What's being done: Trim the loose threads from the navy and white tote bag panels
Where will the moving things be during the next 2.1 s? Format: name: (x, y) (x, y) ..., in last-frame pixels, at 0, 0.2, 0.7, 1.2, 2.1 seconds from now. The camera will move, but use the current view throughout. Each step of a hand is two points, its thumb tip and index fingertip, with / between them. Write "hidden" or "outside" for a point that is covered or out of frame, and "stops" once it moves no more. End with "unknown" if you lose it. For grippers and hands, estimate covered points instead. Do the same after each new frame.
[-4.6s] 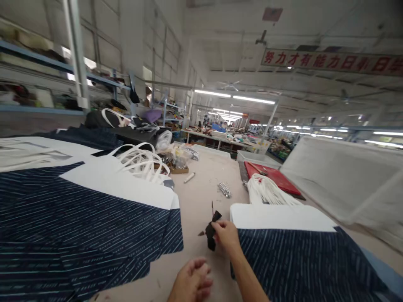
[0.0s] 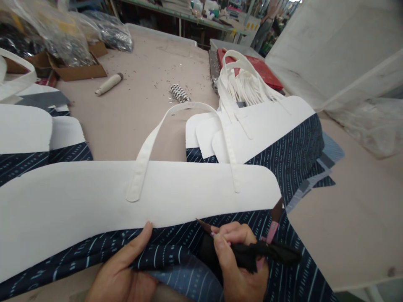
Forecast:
pink-handled blades bundled with black cloth: (249, 252) (248, 252) (247, 252) (244, 251) (238, 255)
navy and white tote bag panel: (167, 231) (167, 231) (165, 233) (164, 235) (163, 239)
right hand: (221, 231)/(224, 247) (218, 233)/(221, 249) (217, 232)/(218, 248) (210, 233)/(213, 247) (204, 236)/(206, 249)

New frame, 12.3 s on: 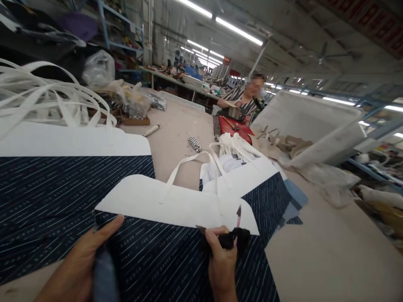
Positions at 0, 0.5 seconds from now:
navy and white tote bag panel: (176, 235) (184, 226)
left hand: (124, 214)/(126, 209) (172, 218)/(169, 211)

